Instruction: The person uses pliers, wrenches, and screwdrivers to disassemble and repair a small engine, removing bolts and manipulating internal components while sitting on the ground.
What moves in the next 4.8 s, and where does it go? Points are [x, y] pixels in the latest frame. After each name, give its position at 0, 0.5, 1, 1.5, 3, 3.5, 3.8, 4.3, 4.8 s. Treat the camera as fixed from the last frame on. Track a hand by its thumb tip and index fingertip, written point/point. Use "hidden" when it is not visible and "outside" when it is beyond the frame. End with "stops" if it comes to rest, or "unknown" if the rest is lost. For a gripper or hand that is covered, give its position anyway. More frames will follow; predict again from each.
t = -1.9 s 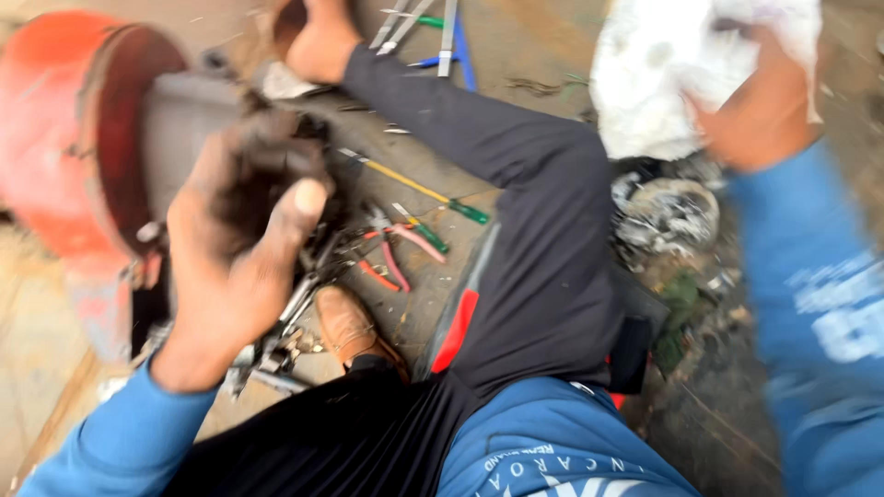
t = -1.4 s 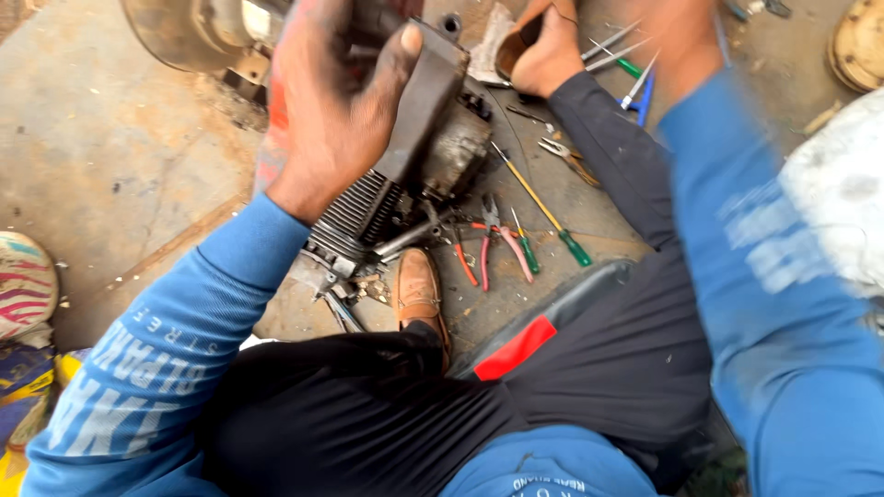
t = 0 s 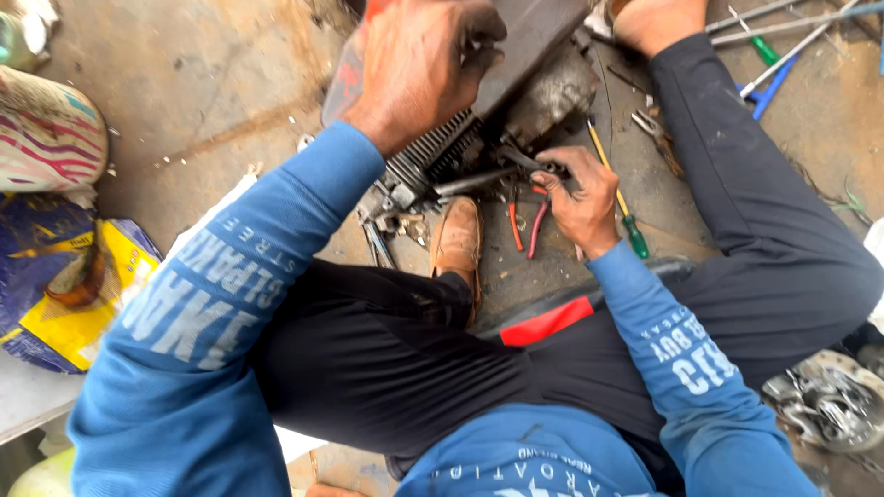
pink-handled pliers: [544, 207] [550, 208] [565, 198] [510, 213] [500, 207] stops
small engine with red cover: [490, 62] [502, 69] [498, 69] [500, 74] hidden hidden [489, 79] stops
short black rubber hose: [532, 163] [510, 194] [510, 194] hidden hidden hidden hidden hidden hidden
right hand: [538, 177]/[550, 160] [560, 226]/[579, 204] [557, 231]/[576, 194] [522, 258]/[516, 228] [503, 231]/[478, 209] [494, 228]/[477, 210] [496, 230]/[471, 207] stops

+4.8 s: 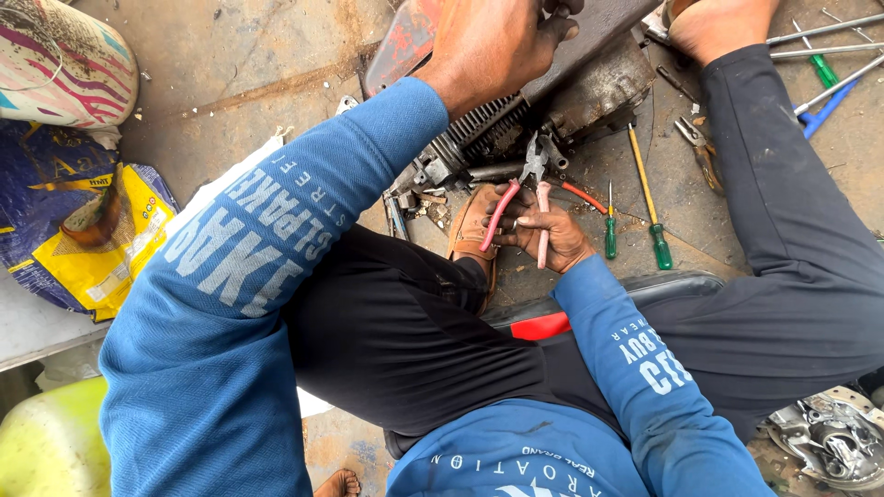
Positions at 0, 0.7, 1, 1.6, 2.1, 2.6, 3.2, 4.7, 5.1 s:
pink-handled pliers: [529, 189] [528, 196] [541, 190] [580, 171] [594, 191] [568, 190] [561, 205] [547, 202] [549, 196]
small engine with red cover: [546, 58] [545, 61] [542, 62] [549, 61] [516, 55] stops
short black rubber hose: hidden [502, 156] [504, 164] [535, 179] [525, 184] [514, 190] [513, 183] [527, 158] [529, 161]
left hand: [569, 26]/[564, 10] [565, 28]/[564, 14] [567, 24]/[565, 13] [572, 35]/[565, 12] [587, 165]/[578, 94] [587, 174]/[593, 190] [574, 183]/[577, 196] [572, 207]/[543, 199] [569, 207]/[550, 191]
right hand: [521, 219]/[501, 188] [504, 213]/[508, 209] [543, 203]/[559, 198] [592, 182]/[612, 164] [596, 203]/[614, 167] [578, 217]/[605, 187] [591, 223]/[564, 232] [543, 249]/[537, 249] [541, 240]/[534, 244]

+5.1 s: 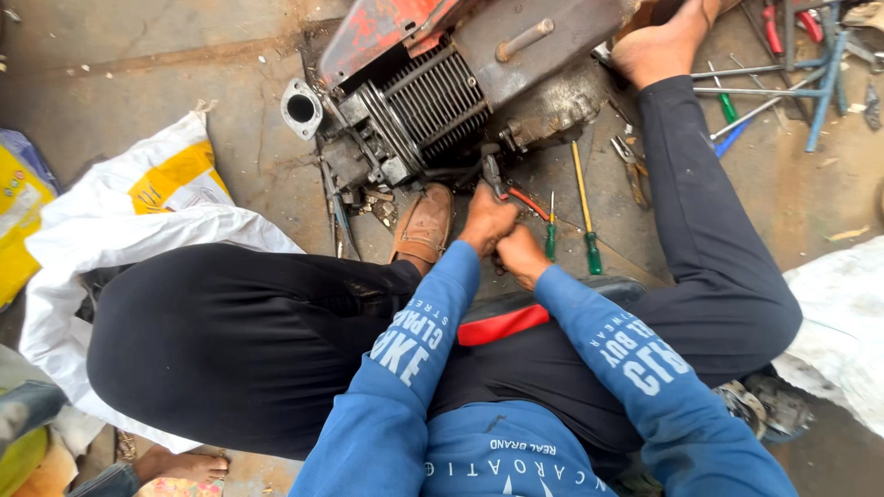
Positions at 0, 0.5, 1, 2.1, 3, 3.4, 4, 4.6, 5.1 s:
pink-handled pliers: [500, 195] [497, 189] [504, 184] [533, 179] [560, 184] [582, 211] [620, 227] [574, 218] [616, 186]
short black rubber hose: [481, 162] [478, 162] [483, 149] [495, 181] [525, 152] [587, 152] [659, 111] hidden hidden
left hand: [518, 205]/[501, 190] [514, 206]/[512, 200] [523, 190]/[517, 196] [572, 163]/[553, 175] [582, 168]/[572, 168] [544, 154]/[581, 168] [671, 117]/[676, 111] outside outside
right hand: [491, 236]/[485, 240] [486, 231]/[486, 237] [503, 236]/[501, 237] [554, 207]/[557, 225] [567, 231]/[575, 229] [568, 264]/[553, 230] [580, 284]/[556, 231] [561, 273]/[539, 220] [577, 220]/[577, 199]

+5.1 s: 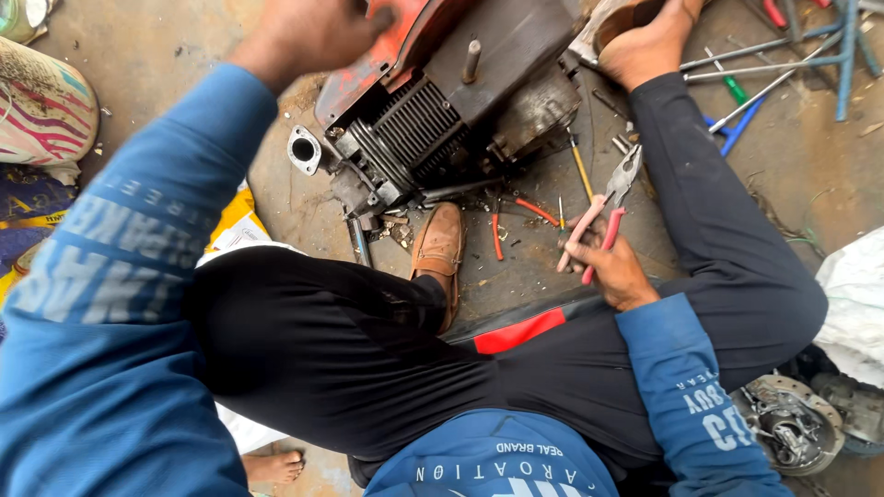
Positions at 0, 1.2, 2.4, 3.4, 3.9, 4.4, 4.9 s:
pink-handled pliers: [608, 207] [505, 208] [515, 231] [519, 236] [530, 237] stops
small engine with red cover: [449, 83] [458, 95] [464, 94] [450, 93] [445, 93] [438, 100] [438, 100]
left hand: [389, 18]/[369, 11] [475, 68]/[464, 49] [476, 63]/[471, 40] unknown
right hand: [572, 246]/[573, 223] [482, 242]/[491, 230] [500, 248]/[506, 249] [529, 255]/[538, 245] [534, 235]/[544, 216] [553, 206]/[561, 191] [546, 206]/[552, 191]

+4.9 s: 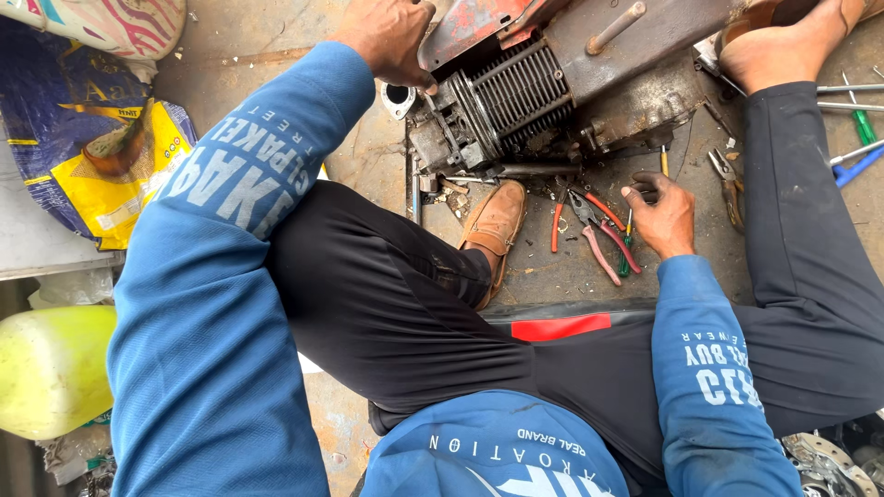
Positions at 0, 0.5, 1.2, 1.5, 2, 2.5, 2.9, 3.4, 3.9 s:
small engine with red cover: [559, 52] [566, 42] [569, 27] [563, 12] [574, 10] outside outside outside [621, 10]
left hand: [428, 93]/[414, 23] [422, 109]/[420, 34] [422, 113]/[409, 63] [414, 92]/[390, 71] [398, 94]/[392, 90] [412, 61]/[417, 64] [445, 72]/[449, 74] [454, 74]/[457, 75] [418, 61]/[397, 42]
right hand: [626, 192]/[636, 177] [624, 185]/[637, 177] [637, 143]/[651, 154] [651, 122]/[658, 138] [671, 124]/[632, 137] [669, 117]/[649, 124] [705, 96]/[692, 98] [748, 41]/[701, 61] [569, 168]/[568, 176]

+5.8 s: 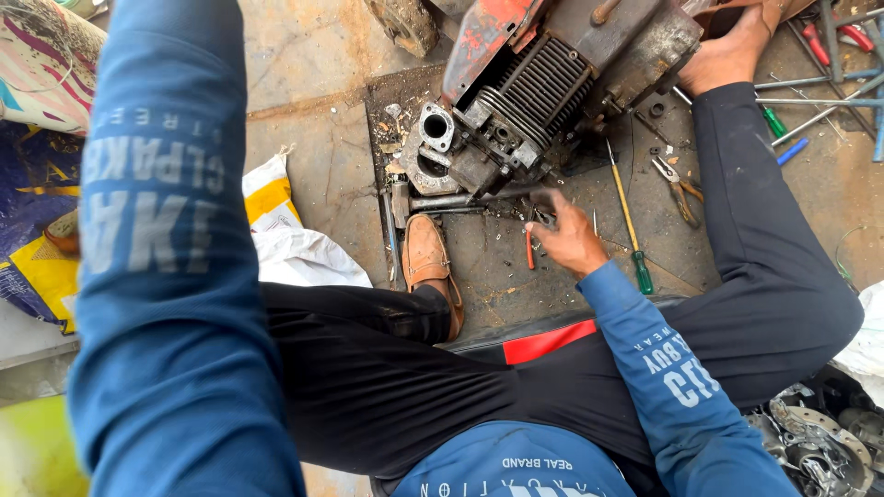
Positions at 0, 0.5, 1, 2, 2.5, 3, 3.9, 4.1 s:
right hand: [531, 221]/[536, 193] [588, 197]/[603, 190] [598, 201]/[615, 181] [596, 205]/[616, 181] [591, 236]/[611, 207] [602, 240]/[618, 216] outside outside

